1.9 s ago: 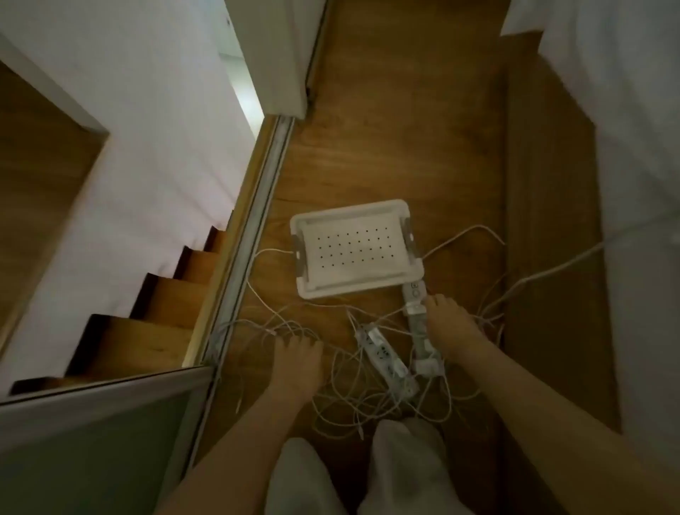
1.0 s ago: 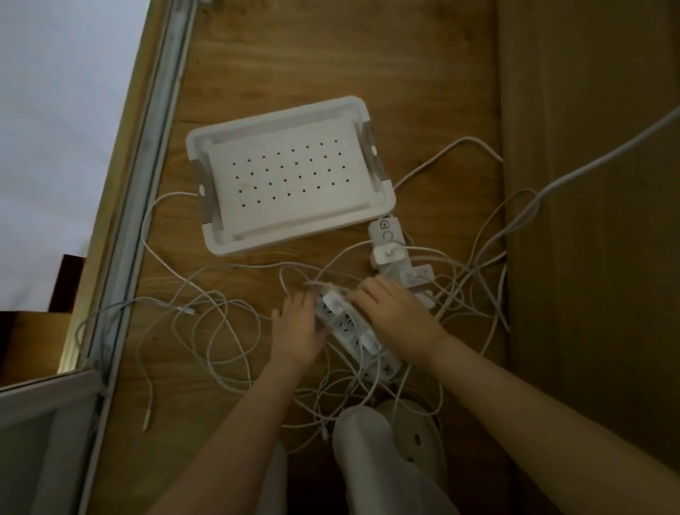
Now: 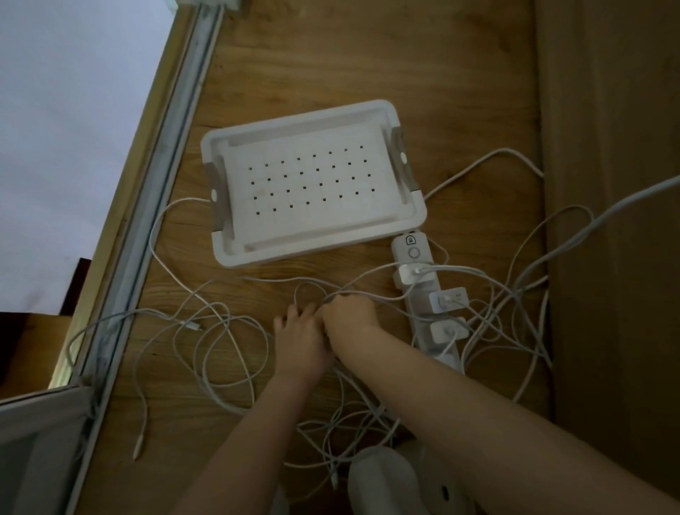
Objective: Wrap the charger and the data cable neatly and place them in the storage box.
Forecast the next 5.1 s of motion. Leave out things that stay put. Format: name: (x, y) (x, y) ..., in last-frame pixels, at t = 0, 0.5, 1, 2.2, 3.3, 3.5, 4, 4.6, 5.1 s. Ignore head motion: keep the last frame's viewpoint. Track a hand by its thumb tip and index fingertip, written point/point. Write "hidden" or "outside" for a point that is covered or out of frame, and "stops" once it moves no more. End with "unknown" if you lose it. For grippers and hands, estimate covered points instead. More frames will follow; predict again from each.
white charger with data cable: hidden hidden hidden (379, 237) hidden outside hidden hidden hidden
left hand: (333, 326)/(329, 304) (336, 324)/(331, 302) (333, 324)/(332, 302) (357, 266)/(387, 289) unknown
right hand: (339, 315)/(333, 306) (342, 321)/(336, 310) (337, 314)/(334, 308) (364, 258)/(365, 268) unknown

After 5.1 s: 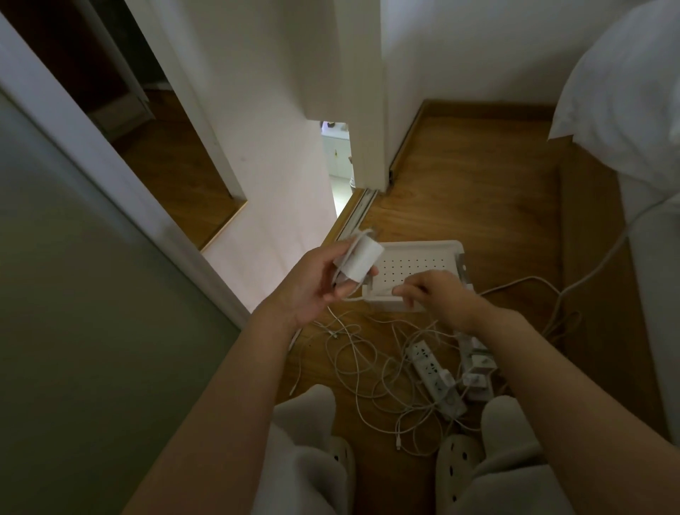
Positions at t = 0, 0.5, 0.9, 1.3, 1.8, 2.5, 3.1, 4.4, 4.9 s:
white charger with data cable: (360, 258) (362, 274) (345, 261) (328, 240) (332, 260) (358, 266) (363, 249) (359, 268) (366, 281)
left hand: (356, 235)/(377, 242) (376, 270)/(373, 263) (354, 250)/(335, 249) (329, 230)/(336, 230) (334, 223)/(360, 241) (362, 262)/(357, 248) (362, 242)/(356, 232) (359, 241)/(385, 255) (372, 255)/(374, 265)
right hand: (390, 286)/(406, 308) (390, 249)/(411, 264) (368, 264)/(364, 276) (345, 318)/(348, 339) (405, 280)/(424, 299) (405, 240)/(413, 255) (408, 231)/(406, 252) (392, 281)/(406, 294) (393, 260)/(408, 265)

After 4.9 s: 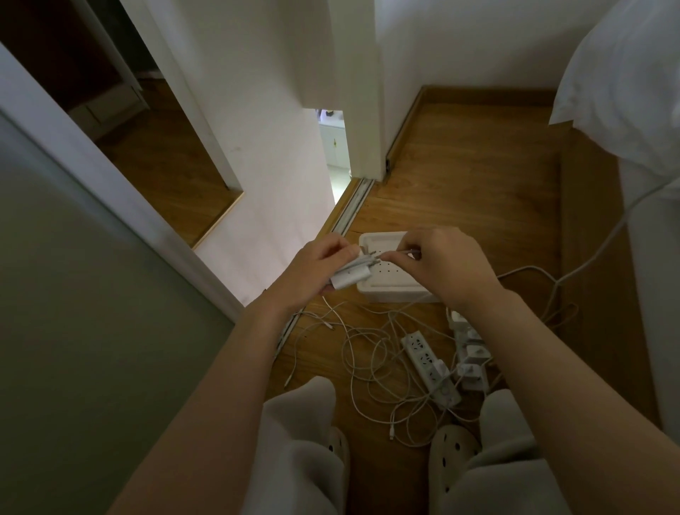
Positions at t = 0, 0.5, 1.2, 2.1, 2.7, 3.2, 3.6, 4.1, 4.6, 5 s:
white charger with data cable: (352, 272) (339, 237) (336, 244) (345, 292) (335, 284) (342, 264) (352, 257) (354, 243) (349, 236) (347, 228)
left hand: (358, 245)/(360, 255) (335, 226)/(329, 224) (331, 216)/(356, 227) (365, 259)/(373, 280) (340, 255)/(345, 265) (337, 247)/(347, 243) (348, 242)/(354, 240) (344, 230)/(346, 228) (336, 220)/(334, 224) (340, 221)/(359, 215)
right hand: (380, 250)/(396, 255) (355, 267)/(351, 277) (392, 278)/(403, 302) (401, 267)/(412, 287) (412, 225)/(417, 230) (426, 220)/(431, 234) (435, 211)/(438, 226) (397, 237)/(396, 243) (387, 245)/(378, 242) (361, 282)/(353, 293)

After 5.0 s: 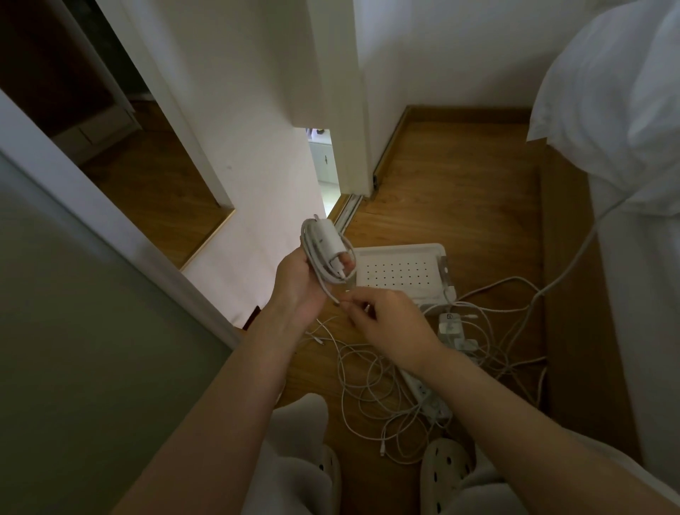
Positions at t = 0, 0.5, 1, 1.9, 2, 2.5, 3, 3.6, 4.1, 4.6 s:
white charger with data cable: (327, 245) (324, 298) (332, 294) (334, 250) (334, 253) (330, 281) (333, 299) (315, 261) (316, 251) (328, 301)
left hand: (321, 238)/(338, 233) (334, 278)/(350, 290) (345, 274)/(343, 277) (330, 236)/(350, 232) (330, 238)/(353, 235) (327, 248)/(348, 269) (343, 280)/(345, 283) (305, 239)/(299, 244) (312, 239)/(331, 238) (339, 272)/(340, 283)
right hand: (341, 297)/(335, 309) (384, 292)/(396, 304) (372, 260)/(381, 272) (341, 311)/(341, 328) (347, 307)/(359, 329) (367, 296)/(382, 305) (374, 274)/(386, 287) (328, 298)/(321, 299) (367, 291)/(364, 307) (388, 275)/(382, 284)

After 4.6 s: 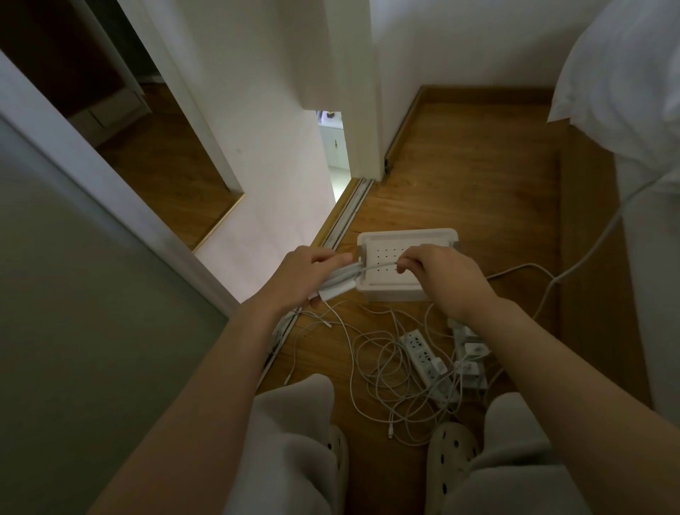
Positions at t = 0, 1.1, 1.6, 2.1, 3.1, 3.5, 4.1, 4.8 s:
white charger with data cable: (339, 281) (347, 246) (345, 246) (331, 237) (343, 251) (360, 269) (366, 269) (353, 234)
left hand: (350, 252)/(351, 263) (341, 227)/(344, 229) (332, 229)/(332, 230) (320, 210)/(341, 219) (332, 220)/(377, 238) (357, 240)/(382, 259) (364, 242)/(382, 258) (336, 205)/(363, 216)
right hand: (400, 256)/(394, 265) (384, 238)/(376, 246) (367, 263)/(356, 264) (354, 287)/(352, 308) (376, 262)/(364, 259) (371, 277)/(361, 272) (373, 255)/(373, 263) (412, 225)/(396, 230)

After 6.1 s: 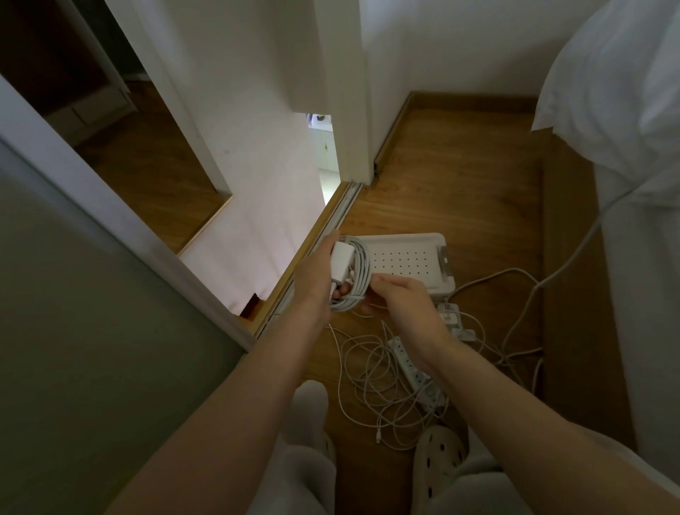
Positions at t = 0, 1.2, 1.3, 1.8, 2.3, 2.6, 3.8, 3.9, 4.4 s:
white charger with data cable: (346, 270) (379, 277) (387, 274) (400, 270) (411, 276) (411, 257) (398, 284) (400, 283) (411, 281)
left hand: (338, 231)/(350, 253) (361, 249)/(370, 263) (370, 245)/(376, 257) (403, 262)/(389, 253) (400, 294)/(392, 267) (357, 283)/(355, 271) (342, 296)/(339, 293) (339, 297)/(341, 303) (384, 298)/(388, 287)
right hand: (368, 276)/(346, 281) (396, 268)/(395, 263) (410, 265)/(406, 263) (412, 250)/(408, 269) (396, 266)/(411, 278) (410, 265)/(419, 258) (382, 306)/(396, 303) (384, 305)/(398, 302) (410, 295)/(410, 296)

